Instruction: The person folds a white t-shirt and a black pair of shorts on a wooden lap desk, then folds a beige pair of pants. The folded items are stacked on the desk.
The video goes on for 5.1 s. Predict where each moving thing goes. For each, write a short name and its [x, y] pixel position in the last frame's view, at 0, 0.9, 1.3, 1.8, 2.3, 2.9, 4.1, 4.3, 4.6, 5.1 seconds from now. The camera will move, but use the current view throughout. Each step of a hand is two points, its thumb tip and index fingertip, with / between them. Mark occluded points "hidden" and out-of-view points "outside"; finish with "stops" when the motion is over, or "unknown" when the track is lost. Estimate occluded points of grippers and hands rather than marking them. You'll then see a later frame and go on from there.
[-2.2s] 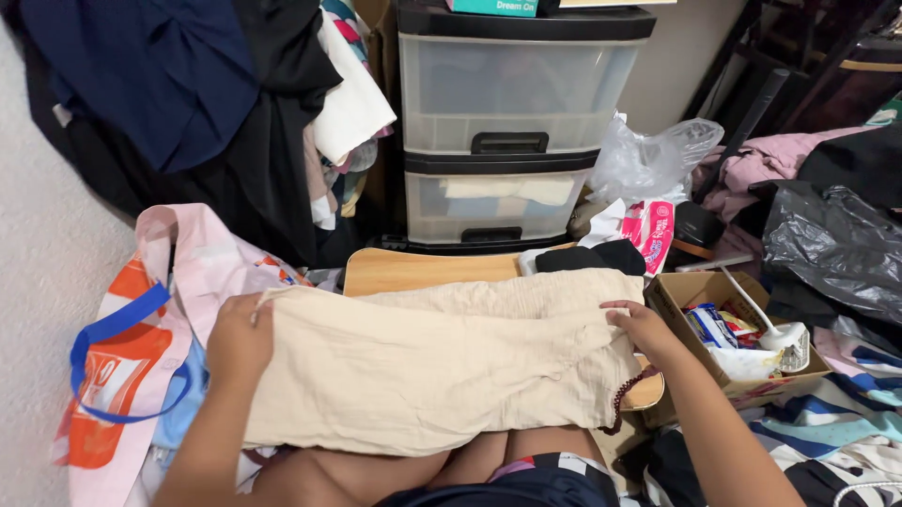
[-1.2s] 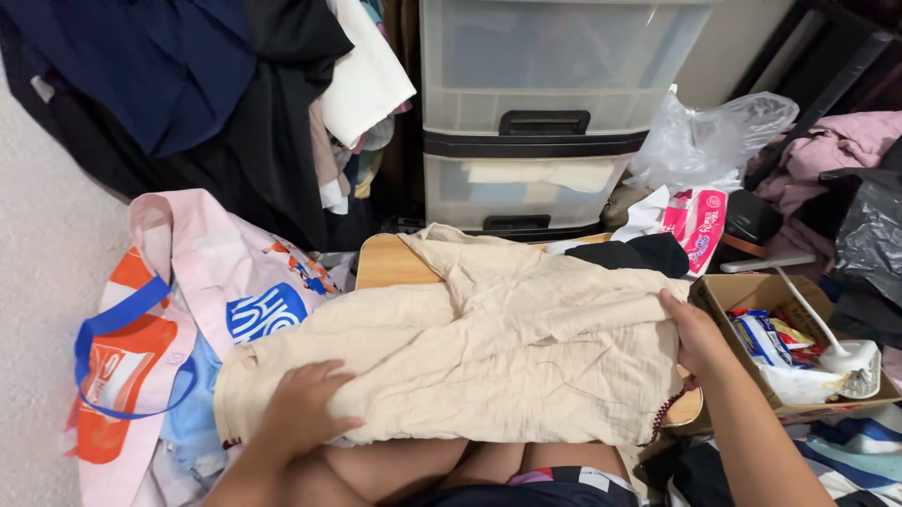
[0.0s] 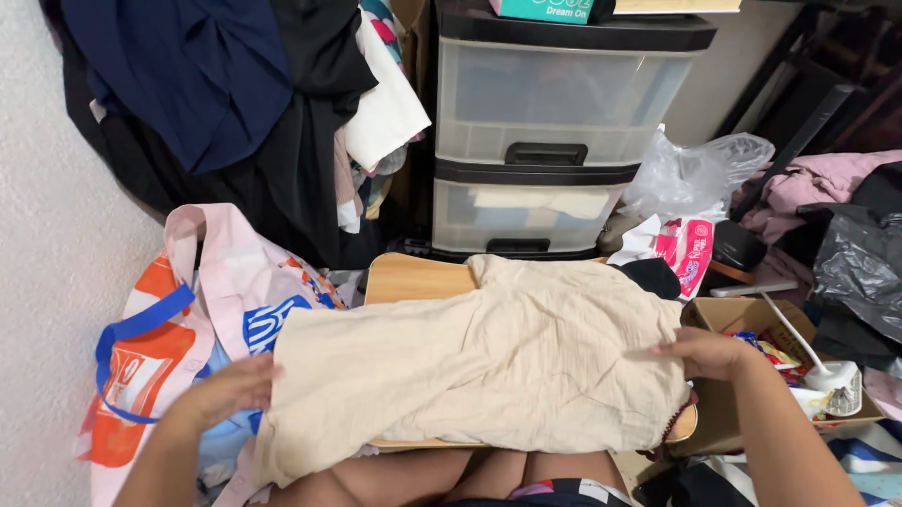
beige garment with maroon trim: [479, 363] [450, 362] [466, 398] [456, 409] [467, 404] [472, 366] [450, 412] [450, 410] stops
left hand: [282, 370]/[298, 364] [122, 352]/[150, 345] [210, 487]/[209, 485] [178, 497]/[163, 494] [266, 404]/[253, 390] [347, 367]/[349, 359] outside outside [340, 453]/[346, 440] [288, 438]/[267, 434]
right hand: [655, 347]/[646, 353] [732, 311]/[701, 312] [686, 491]/[686, 496] outside [626, 321]/[634, 324] [525, 284]/[549, 279] [531, 429]/[525, 390] [543, 424]/[536, 384] [539, 422]/[532, 381] [540, 354]/[538, 351]

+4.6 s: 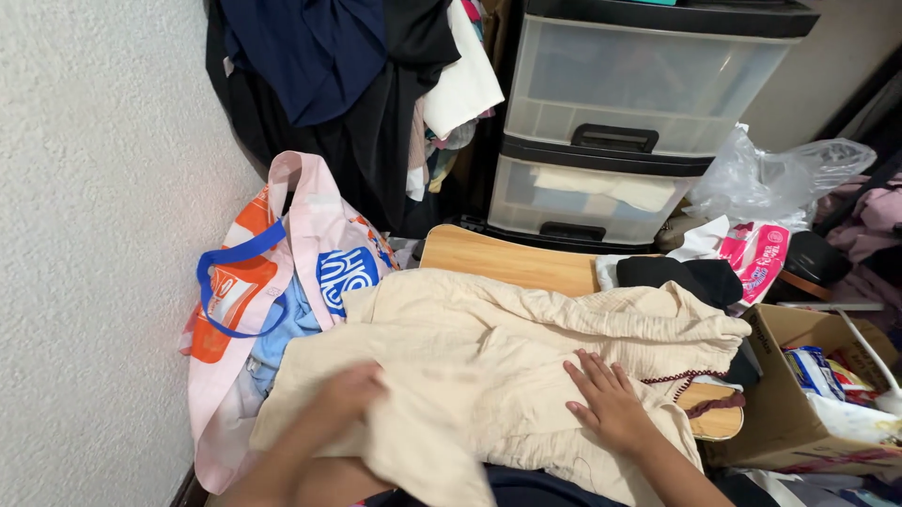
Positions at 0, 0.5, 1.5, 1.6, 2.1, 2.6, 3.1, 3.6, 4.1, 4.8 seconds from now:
beige garment with maroon trim: [486, 373] [489, 372] [490, 360] [492, 360] [488, 367] [493, 368] [494, 367] [502, 358] [516, 367] [513, 374]
left hand: [384, 388]/[390, 379] [339, 370]/[321, 365] [351, 307]/[341, 302] [348, 300]/[339, 295] [405, 375]/[400, 332] [450, 380]/[448, 325] [462, 390]/[472, 382] [457, 387]/[471, 378] [482, 367]/[476, 339] [396, 380]/[390, 341]
right hand: [570, 404]/[569, 364] [580, 341]/[578, 340] [646, 278]/[655, 273] [630, 315]/[633, 305] [644, 305]/[647, 300] [621, 285]/[616, 274] [538, 329]/[536, 325] [510, 386]/[499, 375] [690, 355]/[682, 359] [662, 448]/[658, 446]

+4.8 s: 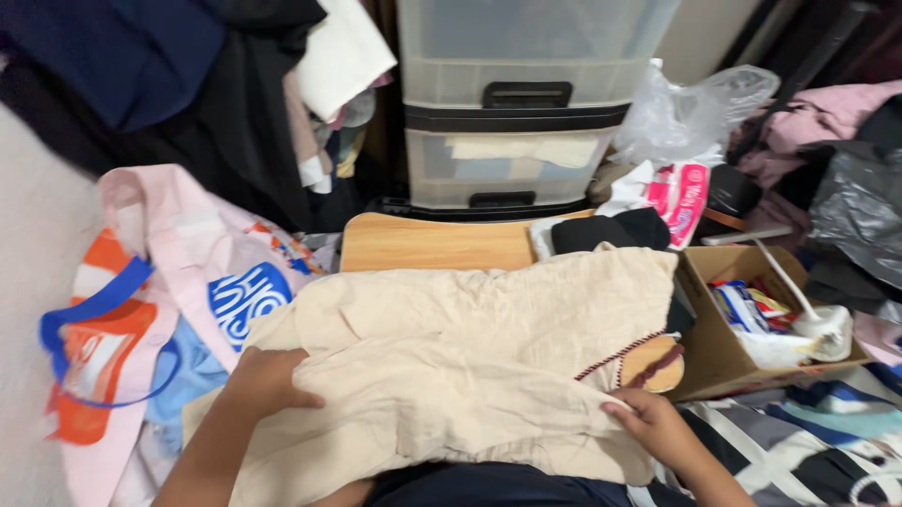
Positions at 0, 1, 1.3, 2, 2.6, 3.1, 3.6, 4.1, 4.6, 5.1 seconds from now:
beige garment with maroon trim: [451, 366] [437, 356] [444, 355] [438, 365] [456, 371] [459, 349] [445, 371] [446, 381] [447, 361] [445, 380]
left hand: [320, 405]/[308, 359] [308, 300]/[288, 268] [327, 297]/[313, 270] [322, 335]/[318, 331] [304, 350]/[296, 338] [326, 286]/[303, 308] [285, 275]/[283, 259] [307, 321]/[294, 307] [249, 245]/[252, 232] [205, 405]/[210, 384]
right hand: [607, 409]/[604, 405] [636, 287]/[642, 277] [619, 281]/[632, 262] [580, 245]/[604, 241] [724, 162]/[700, 162] [748, 177]/[701, 143] [596, 394]/[596, 401] [614, 327]/[620, 353] [679, 246]/[664, 261] [712, 368]/[689, 380]

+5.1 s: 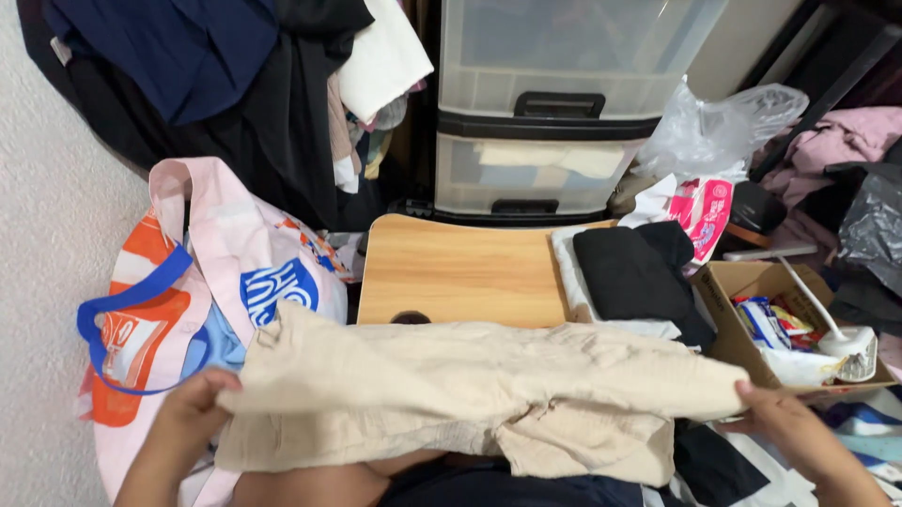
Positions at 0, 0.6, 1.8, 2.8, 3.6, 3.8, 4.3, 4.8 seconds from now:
beige garment with maroon trim: [472, 387] [476, 387] [486, 399] [520, 308] [525, 309] [521, 306] [520, 313] [534, 313]
left hand: [238, 401]/[244, 381] [321, 350]/[291, 350] [322, 393]/[261, 372] [360, 294]/[348, 281] [335, 266]/[338, 274] [293, 256]/[309, 255] [339, 323]/[326, 301] [600, 408]/[589, 377]
right hand: [738, 386]/[714, 397] [676, 355]/[672, 361] [637, 369]/[661, 388] [666, 272]/[693, 264] [715, 262]/[713, 268] [739, 246]/[735, 250] [701, 312]/[695, 328] [747, 256]/[726, 255]

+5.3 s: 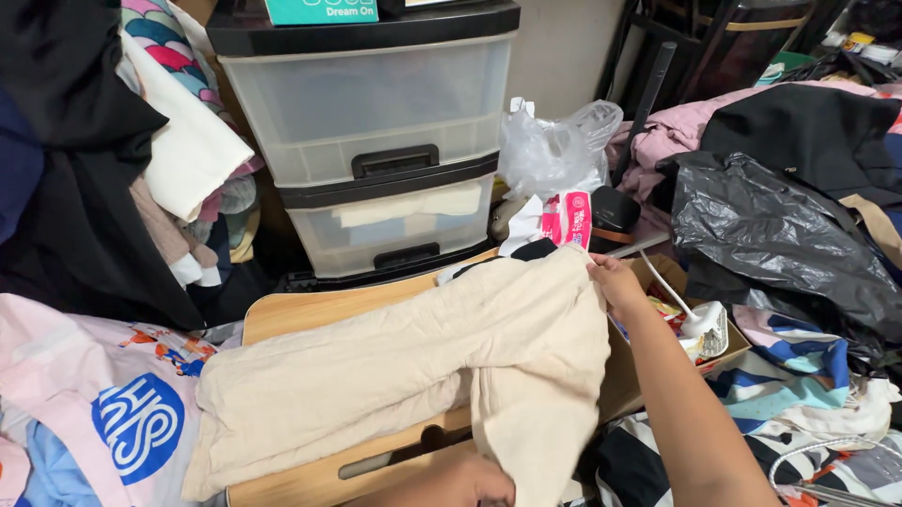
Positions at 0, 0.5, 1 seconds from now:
beige garment with maroon trim: [430, 352] [421, 353] [408, 359]
left hand: outside [385, 441]/[397, 441] [266, 344]/[272, 337]
right hand: [587, 266]/[576, 259] [586, 308]/[584, 294] [576, 321]/[570, 310]

